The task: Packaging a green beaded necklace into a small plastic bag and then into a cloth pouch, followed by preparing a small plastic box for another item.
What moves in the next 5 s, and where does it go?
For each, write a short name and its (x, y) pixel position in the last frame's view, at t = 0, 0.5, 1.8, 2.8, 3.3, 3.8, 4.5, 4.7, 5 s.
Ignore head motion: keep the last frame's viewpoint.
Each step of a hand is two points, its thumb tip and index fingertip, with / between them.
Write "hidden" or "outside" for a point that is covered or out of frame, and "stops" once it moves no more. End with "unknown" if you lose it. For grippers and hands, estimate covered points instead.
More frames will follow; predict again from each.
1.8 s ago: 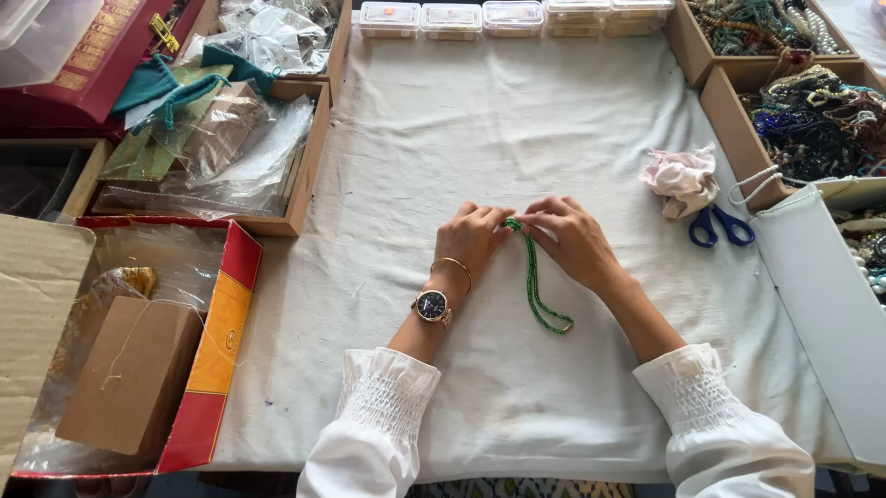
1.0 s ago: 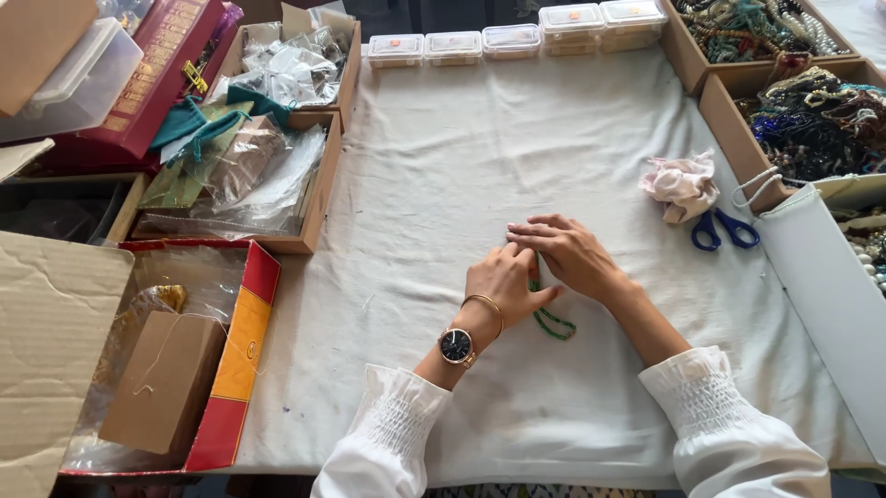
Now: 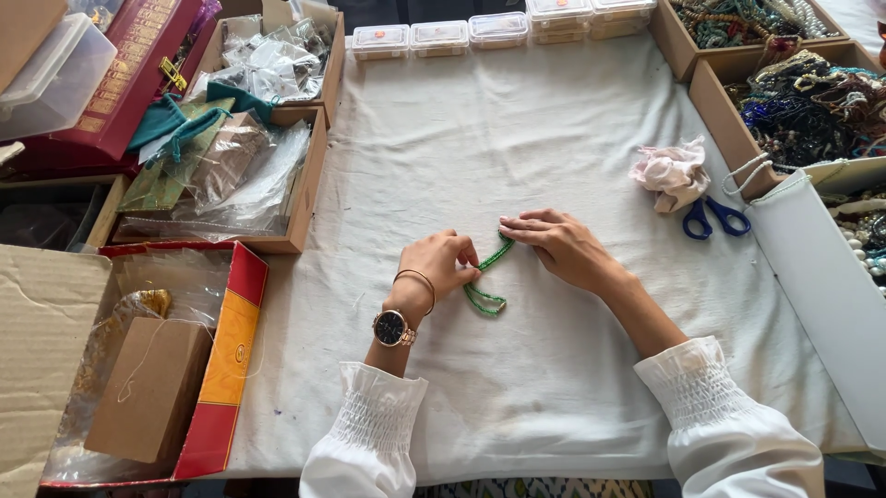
green beaded necklace: (485, 271) (473, 263) (493, 246) (490, 214) (496, 218) stops
left hand: (477, 276)/(470, 267) (457, 279)/(461, 256) (491, 257)/(489, 254) (485, 225)/(481, 219) (492, 231)/(487, 224) (507, 250)/(512, 234) (504, 238)/(504, 225) (502, 238)/(500, 234) (506, 237)/(498, 237)

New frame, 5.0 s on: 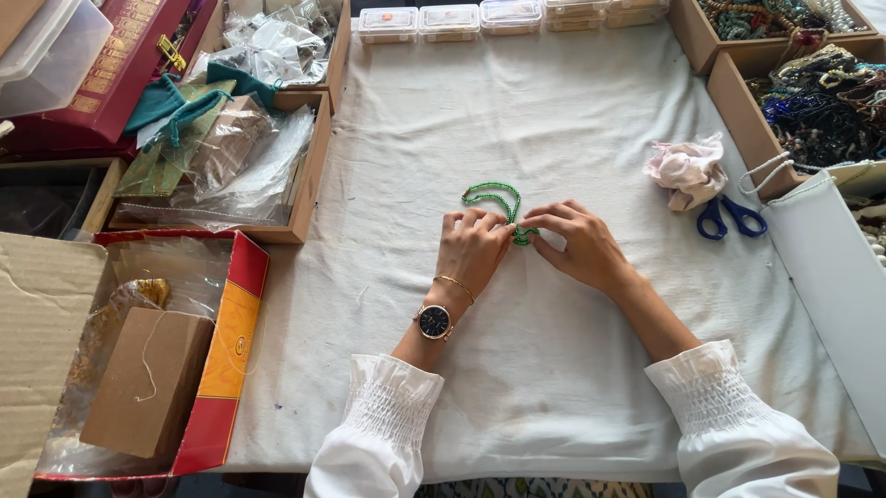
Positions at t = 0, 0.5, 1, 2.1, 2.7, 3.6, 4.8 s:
green beaded necklace: (508, 209) (508, 208) (502, 204) (542, 216) (547, 217) (541, 225) (549, 234)
left hand: (516, 234)/(507, 233) (513, 236)/(510, 232) (529, 254)/(526, 241) (545, 291)/(535, 236) (545, 289)/(532, 235) (530, 279)/(526, 231) (561, 308)/(531, 222)
right hand: (531, 241)/(521, 226) (531, 239)/(520, 229) (547, 233)/(513, 206) (581, 208)/(575, 205) (589, 216)/(587, 204) (561, 228)/(555, 201) (565, 240)/(574, 238)

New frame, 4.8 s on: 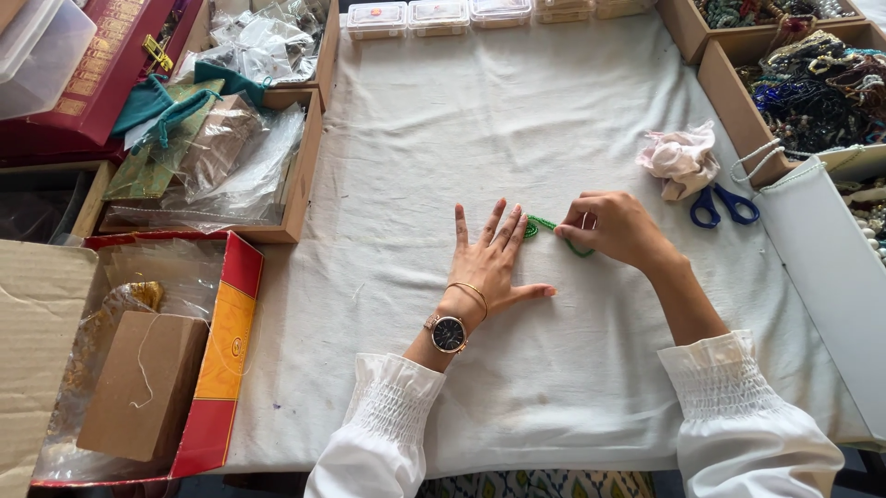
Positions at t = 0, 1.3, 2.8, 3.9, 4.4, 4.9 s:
left hand: (556, 299)/(525, 214) (556, 294)/(526, 213) (542, 267)/(535, 216) (551, 295)/(532, 216) (550, 290)/(532, 204) (554, 297)/(532, 216)
right hand: (559, 231)/(567, 229) (547, 232)/(543, 224) (543, 226)/(540, 210) (553, 231)/(544, 228) (561, 225)/(555, 210) (564, 233)/(559, 224)

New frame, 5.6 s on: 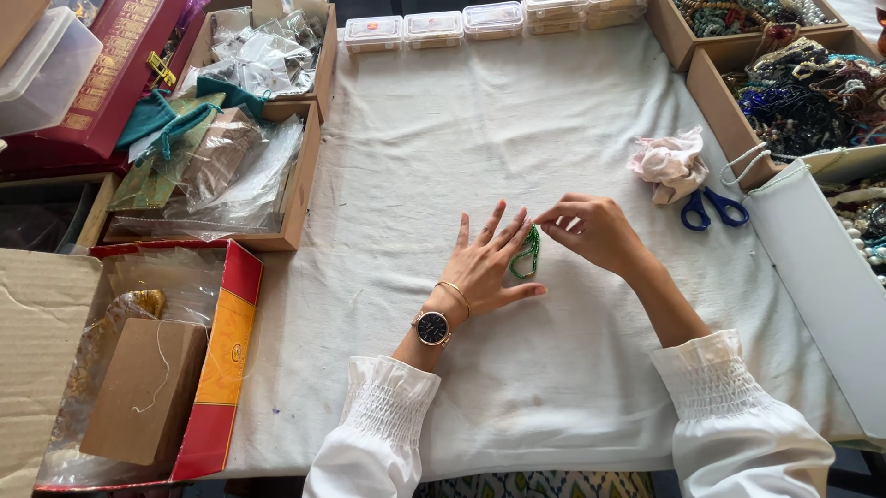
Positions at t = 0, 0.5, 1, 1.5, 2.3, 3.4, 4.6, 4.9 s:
left hand: (545, 297)/(528, 219) (540, 277)/(520, 278) (538, 281)/(522, 275) (510, 267)/(499, 265) (504, 259)/(499, 246) (501, 246)/(497, 237) (510, 241)/(501, 228) (512, 243)/(505, 217)
right hand: (544, 226)/(537, 219) (540, 229)/(532, 223) (533, 235)/(524, 223) (531, 243)/(519, 233) (531, 244)/(515, 228) (532, 242)/(519, 231) (520, 261)/(510, 228) (519, 260)/(512, 211)

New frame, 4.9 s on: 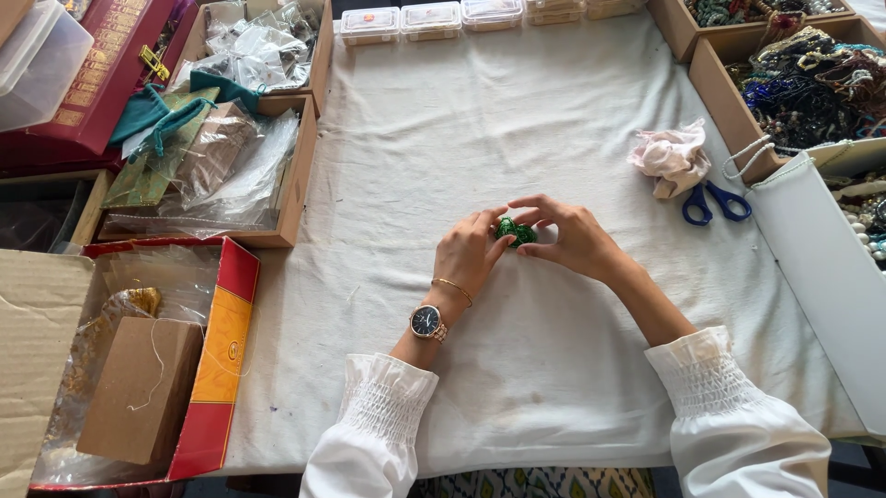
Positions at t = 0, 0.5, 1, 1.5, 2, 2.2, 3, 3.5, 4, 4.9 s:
left hand: (511, 236)/(503, 210) (511, 237)/(505, 207) (505, 229)/(503, 216) (502, 230)/(510, 211) (504, 237)/(507, 213) (507, 244)/(505, 207) (512, 249)/(503, 215) (510, 253)/(512, 219) (512, 242)/(510, 233) (516, 229)/(512, 215)
right hand: (518, 254)/(511, 204) (519, 253)/(508, 206) (522, 243)/(518, 224) (515, 245)/(518, 225) (516, 246)/(514, 230) (516, 247)/(512, 226) (520, 248)/(508, 215) (524, 247)/(523, 220) (526, 238)/(527, 226) (531, 219)/(524, 204)

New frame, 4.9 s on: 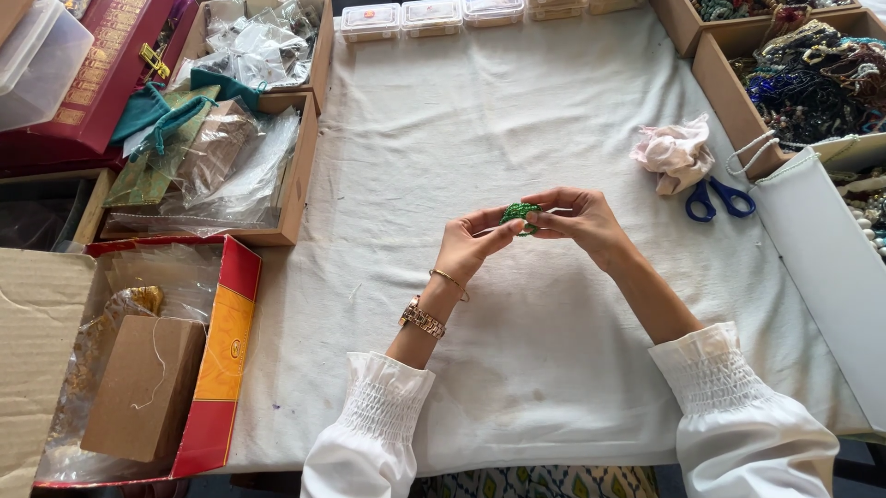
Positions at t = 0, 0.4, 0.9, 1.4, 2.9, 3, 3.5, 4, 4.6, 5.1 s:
green beaded necklace: (522, 217) (515, 217) (516, 220) (541, 236) (519, 226) (526, 225) (569, 200) (568, 205) stops
left hand: (516, 226)/(513, 212) (501, 213)/(502, 206) (508, 218)/(506, 211) (526, 227)/(530, 218) (506, 217)/(507, 192) (510, 212)/(505, 190) (510, 226)/(502, 223) (157, 302)/(145, 301) (171, 300)/(167, 299) (190, 312)/(169, 269)
right hand: (532, 216)/(525, 201) (528, 216)/(519, 201) (527, 223)/(520, 197) (539, 186)/(492, 215) (523, 200)/(498, 211) (526, 198)/(497, 204) (578, 179)/(549, 174) (575, 188)/(555, 183) (570, 191)/(549, 184) (570, 193)/(549, 188)

